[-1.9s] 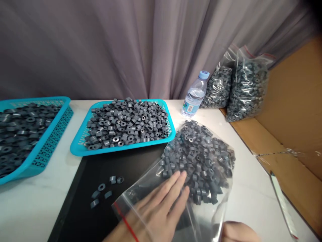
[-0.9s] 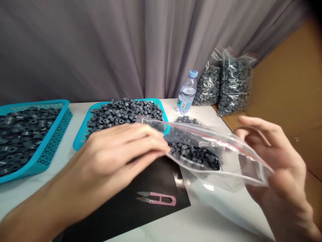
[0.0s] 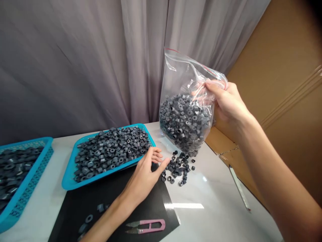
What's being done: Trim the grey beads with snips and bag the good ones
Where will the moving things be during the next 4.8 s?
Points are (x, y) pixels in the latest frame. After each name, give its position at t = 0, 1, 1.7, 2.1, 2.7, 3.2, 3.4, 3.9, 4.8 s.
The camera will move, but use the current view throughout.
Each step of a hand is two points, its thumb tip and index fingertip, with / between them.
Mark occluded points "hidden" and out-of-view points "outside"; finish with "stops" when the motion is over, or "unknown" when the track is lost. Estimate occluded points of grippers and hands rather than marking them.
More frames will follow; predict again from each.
clear zip bag partly filled with grey beads: (187, 108) (195, 122) (198, 121) (202, 116) (213, 116) (217, 120) (218, 123) (225, 125) (218, 125)
small pile of loose grey beads: (179, 168) (185, 168) (188, 168) (186, 164) (184, 171) (184, 173) (184, 172) (184, 174) (186, 168)
left hand: (167, 158)/(162, 155) (184, 168)/(184, 152) (190, 160)/(190, 155) (192, 162)/(193, 162) (201, 164)/(197, 159) (193, 162)/(191, 163) (192, 162)/(193, 158) (194, 169)/(192, 165) (200, 190)/(186, 149)
right hand: (204, 84)/(200, 88) (213, 99)/(206, 102) (214, 97)/(208, 100) (220, 91)/(213, 97) (236, 91)/(227, 100) (240, 94)/(231, 104) (240, 98)/(231, 108) (248, 101)/(240, 109) (239, 104)/(232, 107)

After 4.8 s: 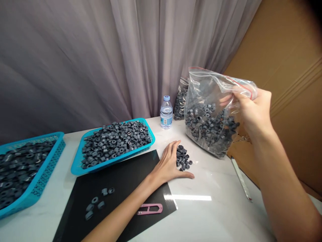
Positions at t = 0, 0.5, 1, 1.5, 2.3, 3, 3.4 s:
clear zip bag partly filled with grey beads: (212, 114) (217, 110) (193, 129) (132, 194) (133, 183) (137, 180) (136, 180)
small pile of loose grey beads: (183, 159) (182, 158) (177, 161) (173, 163) stops
left hand: (195, 178)/(183, 141) (187, 152)/(180, 145) (146, 172)/(167, 160) outside/(89, 198) (92, 215)/(92, 191) (88, 199)/(92, 187) (87, 197)/(94, 185)
right hand: (233, 91)/(227, 94) (245, 78)/(234, 84) (219, 85)/(219, 84) (181, 155)/(175, 143) (183, 147)/(173, 147) (188, 139)/(174, 144) (188, 139)/(174, 143)

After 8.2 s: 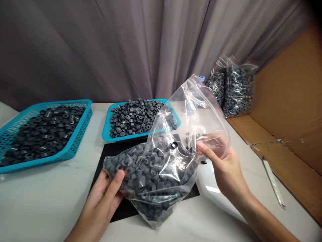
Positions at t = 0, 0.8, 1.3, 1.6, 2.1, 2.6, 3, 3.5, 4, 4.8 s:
clear zip bag partly filled with grey beads: (165, 160) (173, 155) (172, 157) (171, 158) (172, 158) (174, 162) (176, 162) (174, 163) (174, 165) (181, 159)
left hand: (128, 172)/(123, 157) (143, 188)/(129, 155) (141, 183)/(128, 149) (142, 189)/(118, 149) (138, 186)/(132, 155) (110, 178)/(138, 161) (127, 185)/(135, 163) (131, 185)/(135, 160) (131, 181)/(136, 161) (119, 184)/(137, 172)
right hand: (200, 144)/(203, 143) (209, 141)/(212, 138) (209, 141)/(213, 137) (209, 142)/(211, 137) (208, 144)/(211, 137) (207, 145)/(210, 137) (207, 144)/(210, 136) (207, 144)/(209, 137) (205, 145)/(207, 137) (215, 146)/(222, 135)

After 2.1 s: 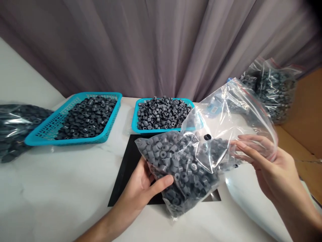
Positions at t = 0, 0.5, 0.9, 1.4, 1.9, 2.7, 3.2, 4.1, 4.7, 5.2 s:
clear zip bag partly filled with grey beads: (199, 153) (201, 157) (201, 158) (200, 158) (200, 160) (211, 154) (210, 156) (203, 156) (200, 159) (197, 153)
left hand: (168, 172)/(158, 144) (143, 160)/(164, 150) (156, 169)/(160, 152) (161, 170)/(161, 149) (161, 166)/(161, 150) (150, 167)/(164, 160) (148, 167)/(162, 160) (176, 181)/(169, 154) (171, 164)/(166, 149) (163, 161)/(155, 141)
right hand: (239, 145)/(240, 139) (238, 146)/(239, 139) (238, 145)/(238, 138) (237, 145)/(237, 139) (235, 146)/(235, 139) (248, 148)/(257, 138) (249, 147)/(260, 140) (238, 146)/(244, 139) (239, 145)/(242, 140) (239, 144)/(241, 138)

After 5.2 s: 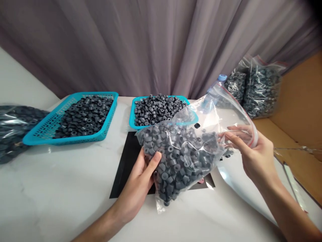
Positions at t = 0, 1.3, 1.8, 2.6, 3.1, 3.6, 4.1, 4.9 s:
clear zip bag partly filled with grey beads: (190, 145) (194, 144) (193, 145) (193, 145) (198, 143) (201, 145) (200, 147) (199, 148)
left hand: (159, 152)/(152, 136) (172, 163)/(157, 136) (170, 160)/(154, 137) (174, 161)/(158, 138) (177, 177)/(166, 142) (176, 178)/(168, 142) (168, 181)/(170, 145) (158, 185)/(169, 150)
right hand: (227, 134)/(230, 130) (232, 132)/(233, 128) (233, 132)/(236, 128) (233, 132)/(234, 129) (233, 134)/(235, 130) stops

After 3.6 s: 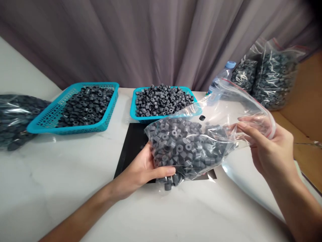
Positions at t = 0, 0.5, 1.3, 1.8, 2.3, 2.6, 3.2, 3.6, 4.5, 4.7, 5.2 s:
clear zip bag partly filled with grey beads: (202, 136) (201, 137) (200, 139) (199, 137) (200, 138) (199, 137) (199, 138) (199, 143) (197, 143) (197, 141) (198, 144)
left hand: (175, 167)/(168, 133) (167, 171)/(170, 136) (157, 174)/(168, 140) (164, 189)/(170, 137) (172, 196)/(170, 135) (173, 198)/(170, 136) (174, 198)/(171, 136) (163, 176)/(171, 139) (171, 161)/(171, 136) (170, 157)/(170, 137) (168, 163)/(173, 137)
right hand: (239, 125)/(241, 121) (238, 126)/(241, 122) (237, 126)/(241, 122) (236, 127)/(240, 123) (236, 127)/(241, 122) (236, 127)/(241, 121) (236, 127)/(241, 121) (234, 128)/(239, 122) (231, 129)/(235, 124) stops

